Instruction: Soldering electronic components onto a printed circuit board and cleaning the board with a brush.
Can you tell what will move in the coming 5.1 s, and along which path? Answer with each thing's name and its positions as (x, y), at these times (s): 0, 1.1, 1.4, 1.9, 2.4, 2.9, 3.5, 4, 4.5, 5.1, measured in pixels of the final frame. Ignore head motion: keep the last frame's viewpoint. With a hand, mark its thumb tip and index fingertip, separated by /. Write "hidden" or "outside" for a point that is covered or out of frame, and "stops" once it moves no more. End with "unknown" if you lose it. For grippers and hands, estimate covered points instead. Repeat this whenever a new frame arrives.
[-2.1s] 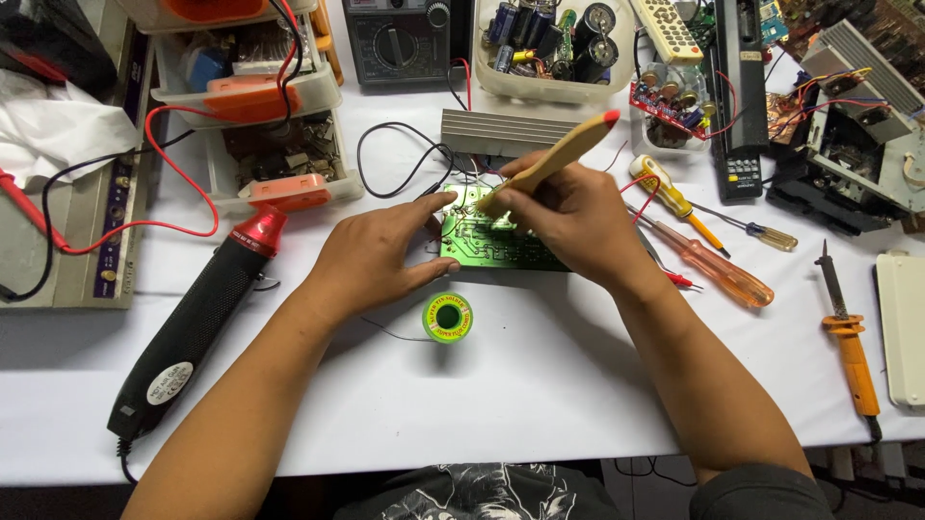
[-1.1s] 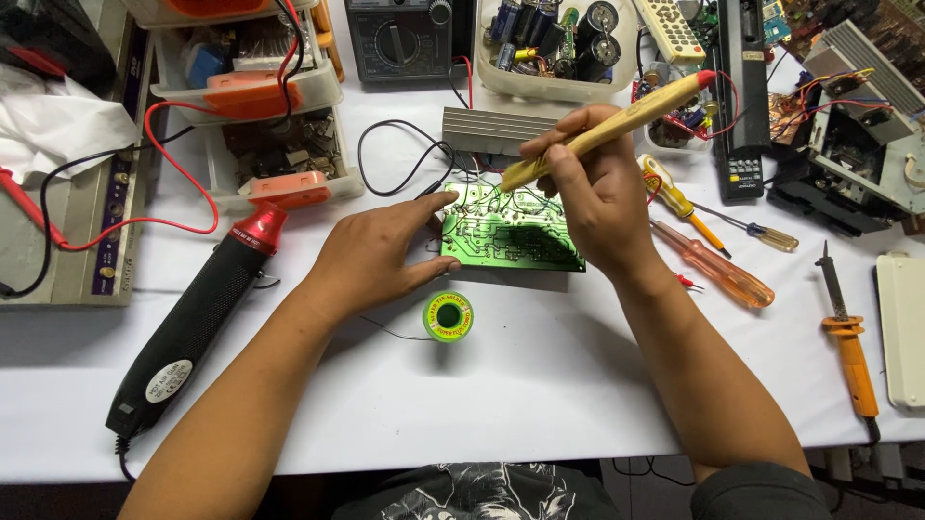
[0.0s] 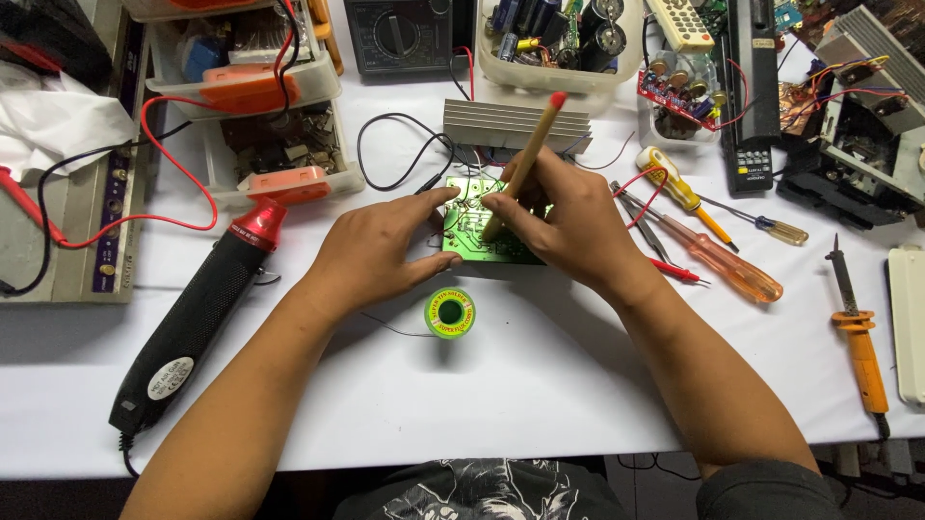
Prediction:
wooden paintbrush with red tip: (523, 168) (513, 176) (528, 164) (573, 165) (598, 171) (610, 178) (626, 180) (610, 184) (642, 168) (590, 198)
right hand: (494, 195)/(512, 178) (488, 198)/(517, 194) (498, 189)/(519, 179) (528, 183)/(553, 168) (558, 183)/(575, 166) (568, 196)/(584, 181) (571, 198)/(588, 183) (572, 196)/(593, 187) (594, 180)/(616, 174) (549, 210)/(568, 202)

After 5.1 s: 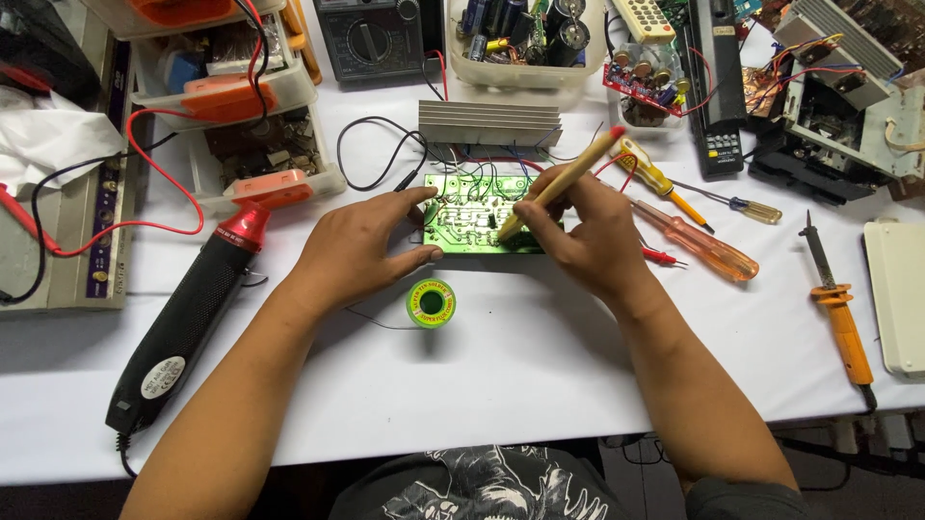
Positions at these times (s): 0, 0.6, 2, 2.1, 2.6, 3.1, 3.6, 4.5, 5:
wooden paintbrush with red tip: (558, 185) (591, 159) (543, 175) (518, 195) (580, 164) (571, 176) (563, 176) (576, 159) (595, 149)
right hand: (520, 199)/(538, 190) (546, 176)/(571, 169) (495, 189)/(513, 175) (479, 207)/(498, 191) (525, 183)/(549, 173) (527, 196)/(544, 189) (525, 192)/(547, 186) (540, 174)/(562, 169) (554, 164)/(571, 160)

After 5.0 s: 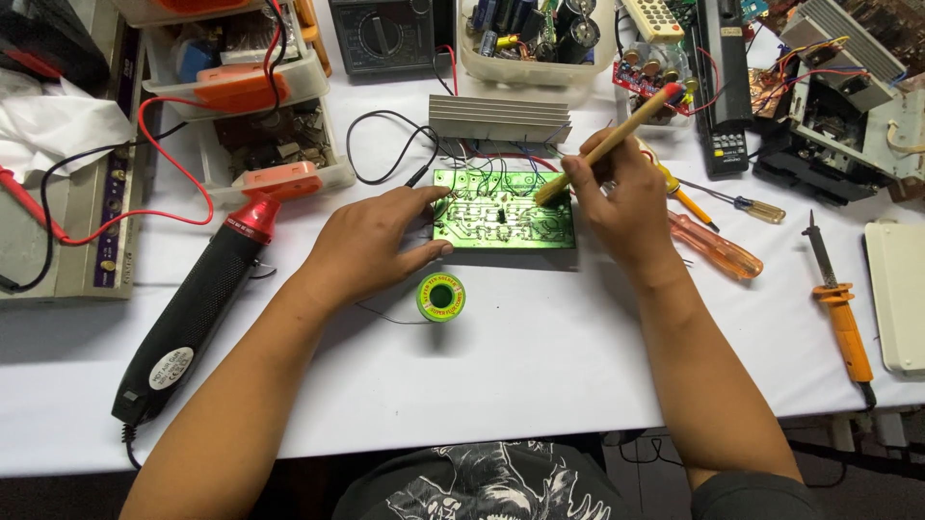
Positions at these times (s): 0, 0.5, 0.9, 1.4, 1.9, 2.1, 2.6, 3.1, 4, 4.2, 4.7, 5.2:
wooden paintbrush with red tip: (607, 144) (636, 143) (612, 151) (579, 163) (621, 148) (546, 187) (538, 174) (540, 181) (554, 171) (550, 186) (551, 177) (567, 160)
right hand: (566, 160)/(582, 155) (585, 153)/(598, 154) (564, 161)/(577, 158) (537, 174)/(555, 167) (568, 155)/(579, 142) (505, 203)/(517, 197) (506, 186)/(519, 176) (494, 198)/(506, 186) (515, 185)/(532, 171) (501, 203)/(514, 186) (512, 189)/(529, 176) (520, 176)/(540, 165)

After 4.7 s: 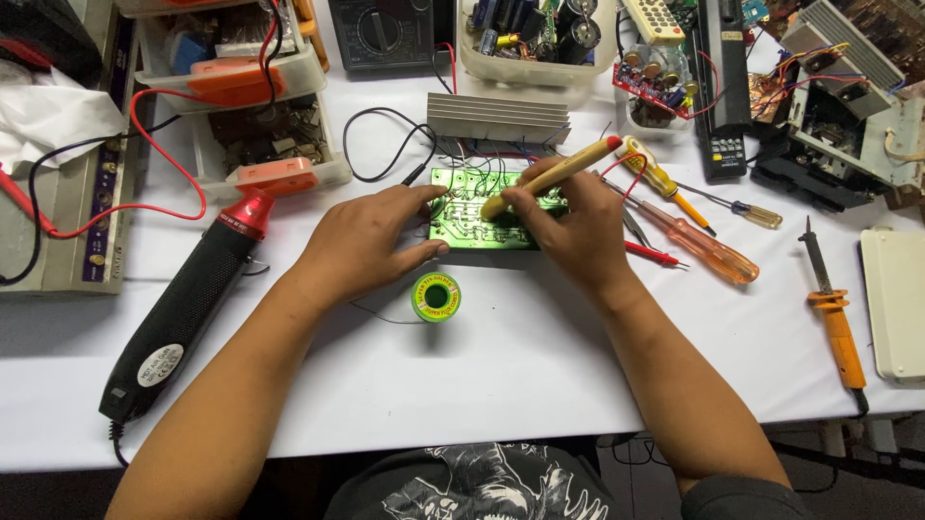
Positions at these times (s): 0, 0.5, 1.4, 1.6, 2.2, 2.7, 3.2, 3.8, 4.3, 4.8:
wooden paintbrush with red tip: (549, 178) (565, 161) (640, 147) (615, 148) (586, 169) (606, 152) (588, 154) (496, 172) (501, 171) (541, 149)
right hand: (510, 189)/(528, 176) (519, 176)/(539, 165) (580, 158)/(597, 150) (567, 163)/(590, 154) (544, 191)/(564, 178) (561, 167)/(583, 161) (548, 166)/(571, 157) (467, 194)/(485, 178) (465, 202)/(483, 183) (503, 174)/(521, 159)

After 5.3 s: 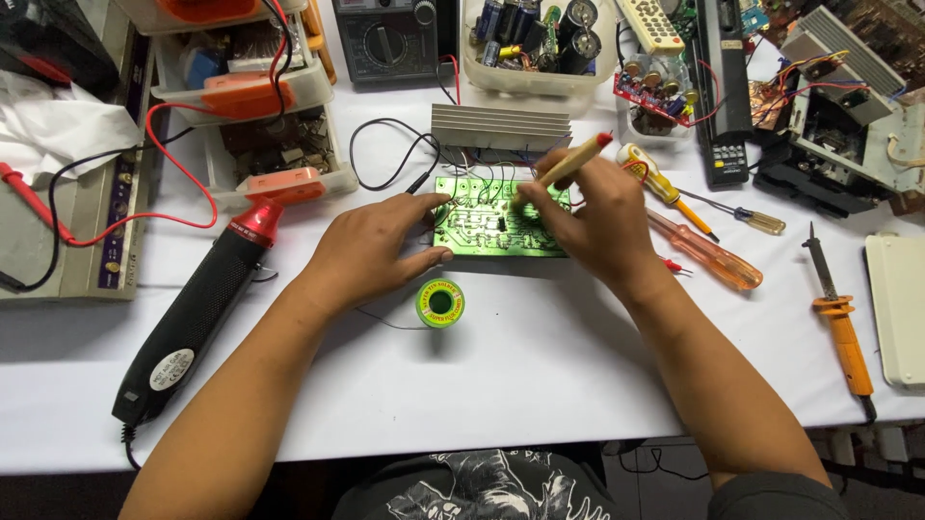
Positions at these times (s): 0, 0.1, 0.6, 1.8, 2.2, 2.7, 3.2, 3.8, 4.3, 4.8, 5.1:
wooden paintbrush with red tip: (564, 168) (553, 183) (697, 148) (730, 336) stops
orange-handled soldering iron: (838, 318) (838, 318) (838, 318) (838, 318) (841, 318) hidden hidden (623, 178) (634, 175) (621, 182) (618, 187)
thin solder wire strand: (382, 321) (382, 321) hidden (378, 310) (379, 311) (382, 314) (384, 310) (393, 309) stops
left hand: (448, 251)/(444, 195) (447, 251)/(444, 195) (444, 253)/(444, 194) (388, 183)/(382, 193) (389, 191)/(379, 202) (394, 189)/(396, 199) (419, 200)/(416, 197) (438, 207)/(434, 214) (447, 180)/(442, 186) (440, 200)/(435, 205) (448, 205)/(449, 208)
right hand: (518, 190)/(537, 173) (519, 202)/(533, 182) (653, 171)/(654, 153) (717, 350)/(732, 329) (847, 350)/(875, 337) unknown

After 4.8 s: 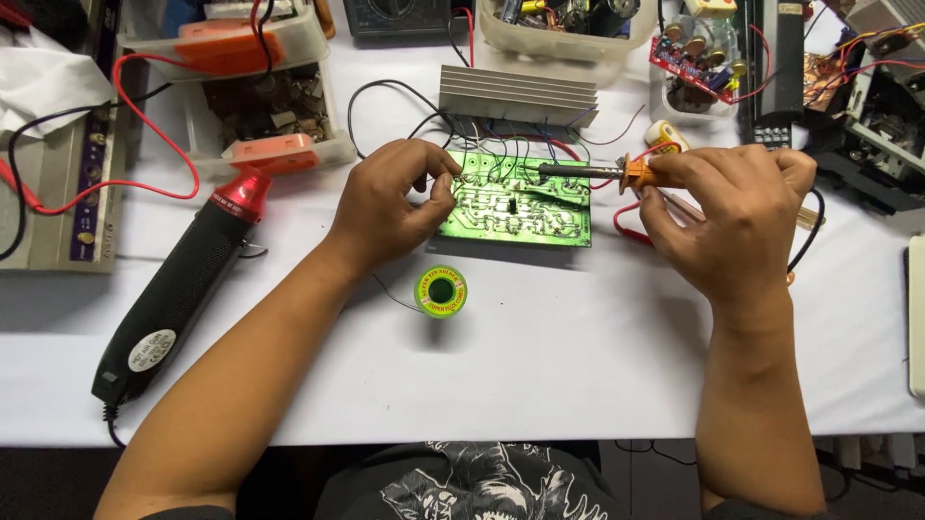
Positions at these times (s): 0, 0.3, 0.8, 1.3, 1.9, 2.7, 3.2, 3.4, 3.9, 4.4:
orange-handled soldering iron: (650, 173) (646, 179) (641, 183) (638, 185) (638, 186) (697, 148) (681, 155) (675, 158) (660, 165) (638, 175)
left hand: (443, 181)/(436, 186) (452, 187)/(452, 190) (463, 189)/(461, 192) (453, 182)/(452, 188) (461, 178)/(456, 190) (460, 179)/(455, 192) (454, 174)/(454, 173) (456, 172)/(456, 169) (459, 178)/(455, 180) (460, 184)/(455, 188)
right hand: (647, 175)/(655, 171) (644, 181)/(647, 179) (643, 184)/(643, 183) (639, 187)/(642, 187) (639, 186)/(640, 188) (706, 151)/(712, 148) (861, 74)/(845, 34) (875, 73)/(857, 34) (670, 165)/(670, 175) (655, 179)/(645, 185)

